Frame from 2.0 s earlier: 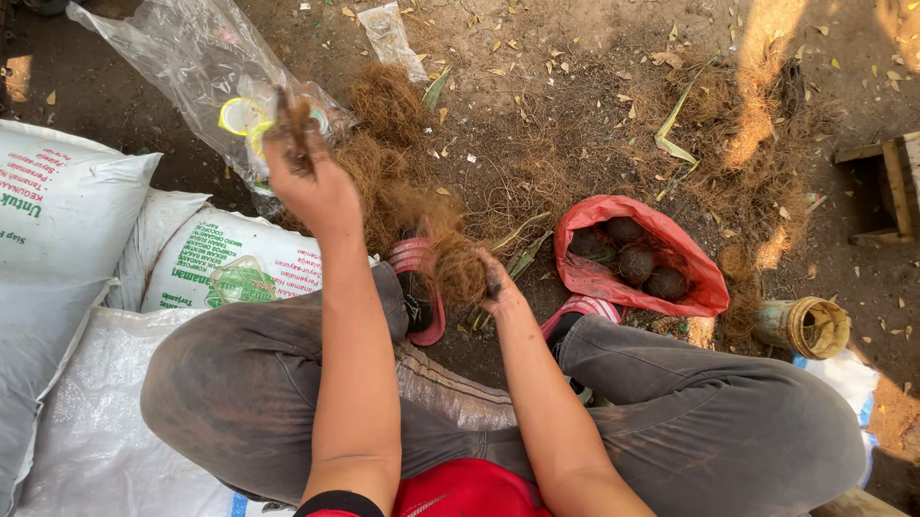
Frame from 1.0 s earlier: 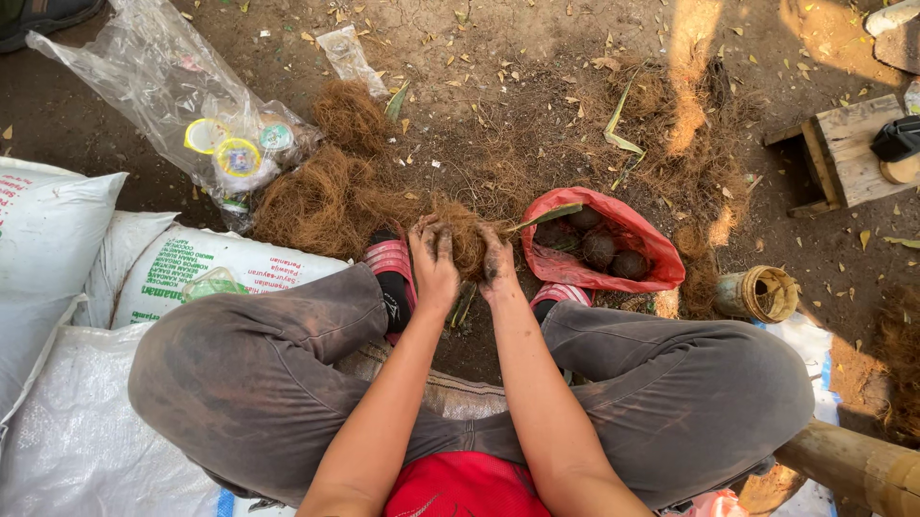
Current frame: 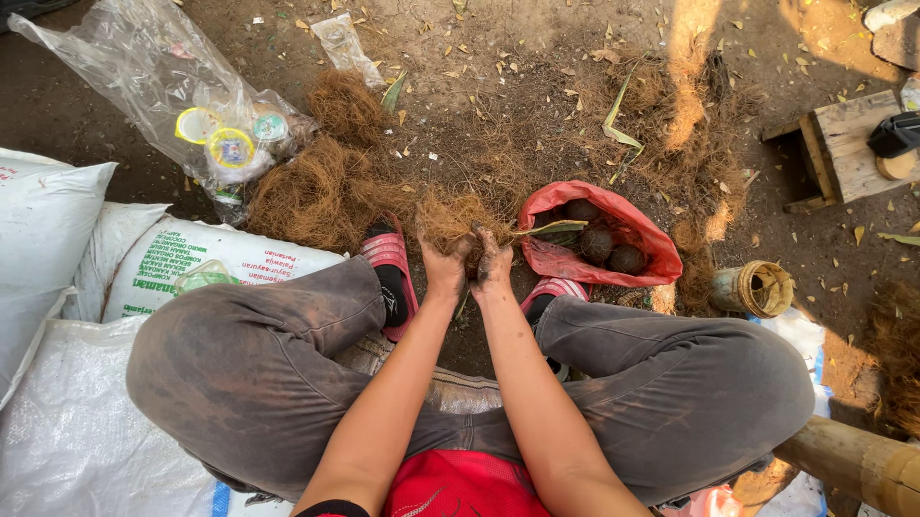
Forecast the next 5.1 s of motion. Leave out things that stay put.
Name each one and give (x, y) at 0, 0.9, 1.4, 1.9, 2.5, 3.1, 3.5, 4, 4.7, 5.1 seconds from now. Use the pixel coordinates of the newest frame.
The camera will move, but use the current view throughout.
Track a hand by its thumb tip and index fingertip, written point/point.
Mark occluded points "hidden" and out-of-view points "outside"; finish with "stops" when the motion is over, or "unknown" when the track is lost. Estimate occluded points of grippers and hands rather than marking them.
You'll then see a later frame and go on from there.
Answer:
coconut fiber ball with green leaf: (457, 230) (457, 238) (462, 240) (467, 242) (473, 238) (478, 237) (492, 238) (490, 244) stops
left hand: (469, 244)/(433, 217) (445, 233)/(434, 211) (433, 229)/(439, 224) (444, 224)/(440, 223) (447, 221)/(465, 219) (487, 242)/(462, 220) (491, 228)/(472, 216) (496, 244)/(481, 224) (479, 231)/(470, 223) (485, 235)/(471, 216)
right hand: (479, 229)/(482, 221) (456, 244)/(461, 228) (460, 240)/(470, 225) (455, 246)/(474, 223) (463, 245)/(487, 216) (493, 230)/(494, 222) (500, 243)/(503, 226) (508, 239)/(504, 229) (493, 241)/(497, 224) (497, 238)/(507, 227)

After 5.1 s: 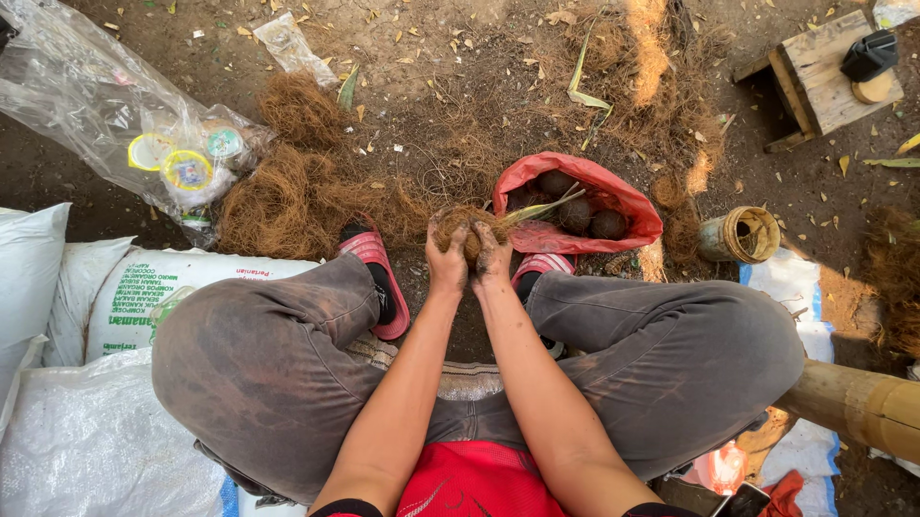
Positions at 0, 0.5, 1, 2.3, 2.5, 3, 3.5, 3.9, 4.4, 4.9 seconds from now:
left hand: (462, 223)/(446, 205) (458, 216)/(463, 213) (471, 229)/(459, 214) (452, 217)/(459, 221) (447, 217)/(456, 222) (461, 224)/(447, 214) (454, 223)/(454, 225) (464, 230)/(451, 218) (451, 220)/(457, 217) (447, 221)/(430, 215)
right hand: (475, 223)/(484, 211) (469, 233)/(475, 217) (480, 225)/(481, 217) (464, 241)/(474, 220) (455, 243)/(465, 220) (477, 228)/(480, 216) (465, 239)/(470, 222) (480, 228)/(480, 220) (466, 232)/(472, 217) (462, 232)/(469, 220)

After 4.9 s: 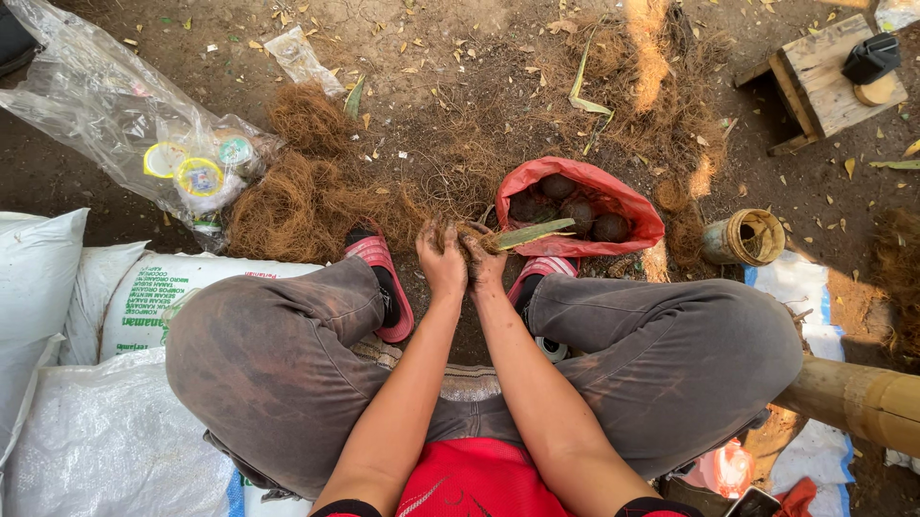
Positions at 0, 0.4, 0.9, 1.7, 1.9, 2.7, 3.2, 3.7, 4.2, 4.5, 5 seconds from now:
coconut fiber ball with green leaf: (464, 241) (467, 247) (466, 245) (457, 242) (449, 231) (417, 215) (419, 216) (414, 219) (420, 226) (431, 233) (447, 234)
thin binding thread: hidden hidden hidden hidden hidden hidden hidden hidden (517, 109) (468, 104) (448, 210)
left hand: (449, 225)/(432, 220) (450, 225)/(457, 222) (446, 232)/(451, 229) (452, 227)/(448, 232) (435, 218)/(427, 222) (400, 211)/(399, 215) (402, 210)/(402, 216) (403, 218)/(395, 236) (408, 225)/(390, 245) (420, 221)/(400, 236) (442, 217)/(422, 219)
right hand: (464, 236)/(471, 224) (459, 239)/(468, 223) (466, 238)/(472, 231) (462, 230)/(467, 225) (459, 235)/(462, 219) (449, 215)/(459, 205) (453, 192)/(463, 194) (486, 154)/(482, 149) (529, 103)/(523, 102) (491, 138)/(473, 114) (458, 225)/(456, 207)

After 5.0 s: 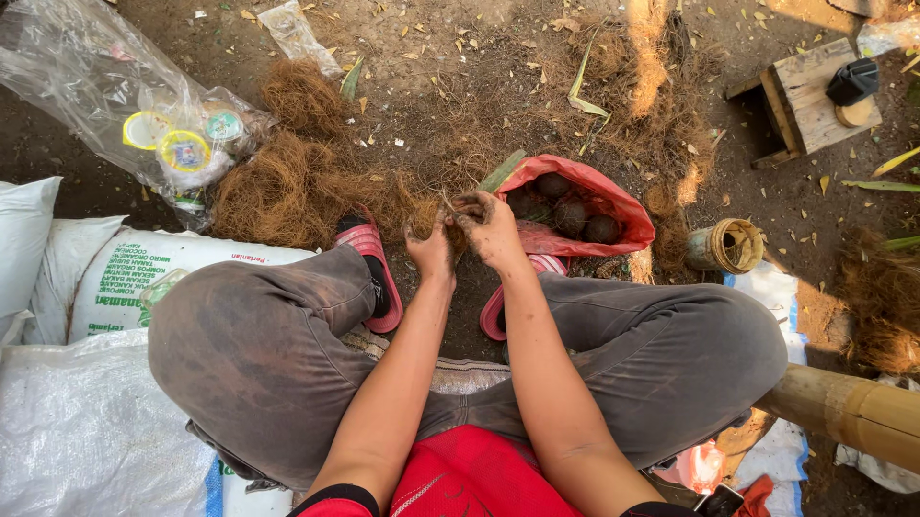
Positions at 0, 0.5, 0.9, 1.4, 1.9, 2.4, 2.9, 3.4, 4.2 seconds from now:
coconut fiber ball with green leaf: (444, 227) (443, 223) (445, 220) (450, 218) (442, 206) (468, 238) (462, 247) (451, 240) (418, 216)
thin binding thread: (447, 203) (451, 213) (434, 207) (437, 207) (426, 180) (471, 206) (481, 211) (465, 210) (389, 194)
left hand: (441, 209)/(419, 210) (444, 210)/(424, 213) (434, 208)/(398, 224) (429, 204)/(420, 206) (419, 184)/(429, 184) (458, 218)/(462, 214) (457, 227)/(451, 220) (445, 219)/(425, 212) (392, 201)/(395, 203)
right hand: (458, 218)/(456, 201) (458, 220)/(459, 201) (460, 233)/(460, 230) (461, 262)/(459, 270) (466, 251)/(465, 259) (488, 224)/(478, 220) (511, 198)/(508, 201) (494, 196)/(499, 203) (440, 295)/(448, 310)

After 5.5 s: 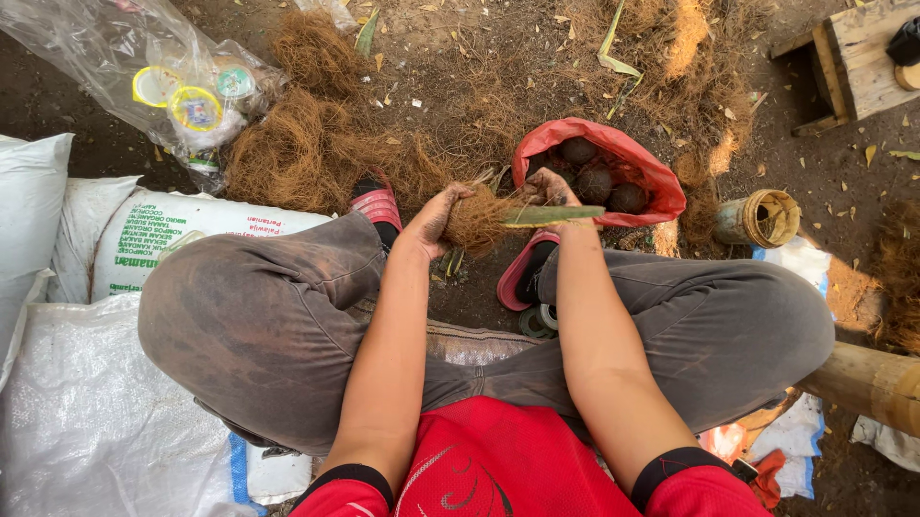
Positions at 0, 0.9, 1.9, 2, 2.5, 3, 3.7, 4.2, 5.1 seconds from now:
coconut fiber ball with green leaf: (474, 220) (441, 201) (463, 200) (459, 194) (447, 182) (440, 175) (451, 171) (456, 175) (487, 203)
thin binding thread: (482, 181) (434, 167) (487, 184) (485, 181) (466, 175) (444, 183) (458, 175) (447, 197) (507, 198)
left hand: (468, 193)/(480, 195) (422, 178)/(440, 175) (439, 169)/(466, 169) (432, 167)/(460, 166) (420, 165)/(444, 159) (417, 169)/(430, 167) (441, 169)/(438, 170) (431, 168)/(431, 192) (462, 175)/(472, 186)
right hand: (539, 168)/(535, 177) (700, 109)/(651, 118) (499, 179)/(489, 185) (503, 168)/(496, 178) (490, 164)/(483, 179) (444, 199)/(463, 196) (476, 186)/(481, 178) (458, 213)/(465, 226) (513, 202)/(501, 198)

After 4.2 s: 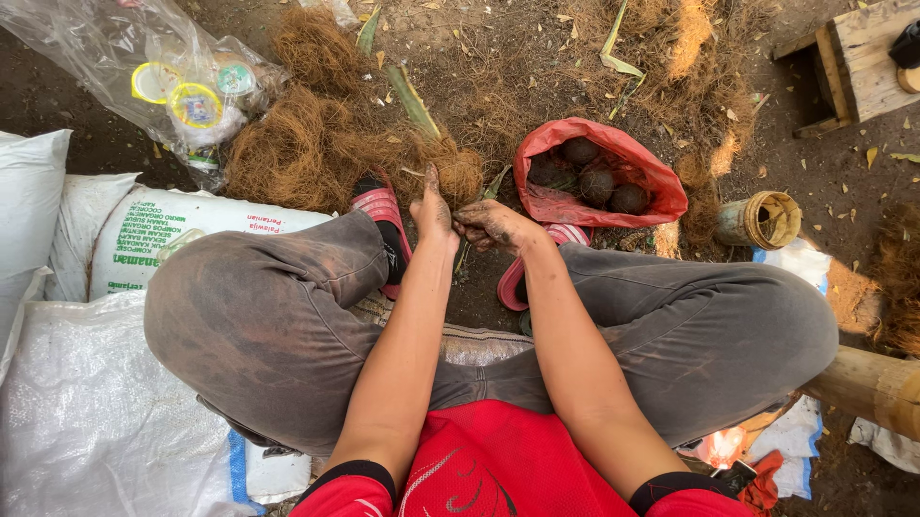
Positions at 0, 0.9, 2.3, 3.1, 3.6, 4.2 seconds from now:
coconut fiber ball with green leaf: (454, 177) (486, 205) (481, 227) (497, 227) (492, 224) (459, 198)
thin binding thread: (446, 198) (506, 200) (491, 207) (491, 196) (493, 187) (491, 173)
left hand: (430, 170)/(430, 193) (461, 177)/(471, 187) (489, 201)/(493, 211) (482, 255)/(468, 197) (487, 211)/(475, 190) (426, 178)/(456, 172)
right hand: (457, 214)/(464, 228) (511, 204)/(499, 199) (493, 212)/(497, 225) (498, 200)/(496, 202) (497, 187)/(492, 190) (502, 177)/(501, 179)

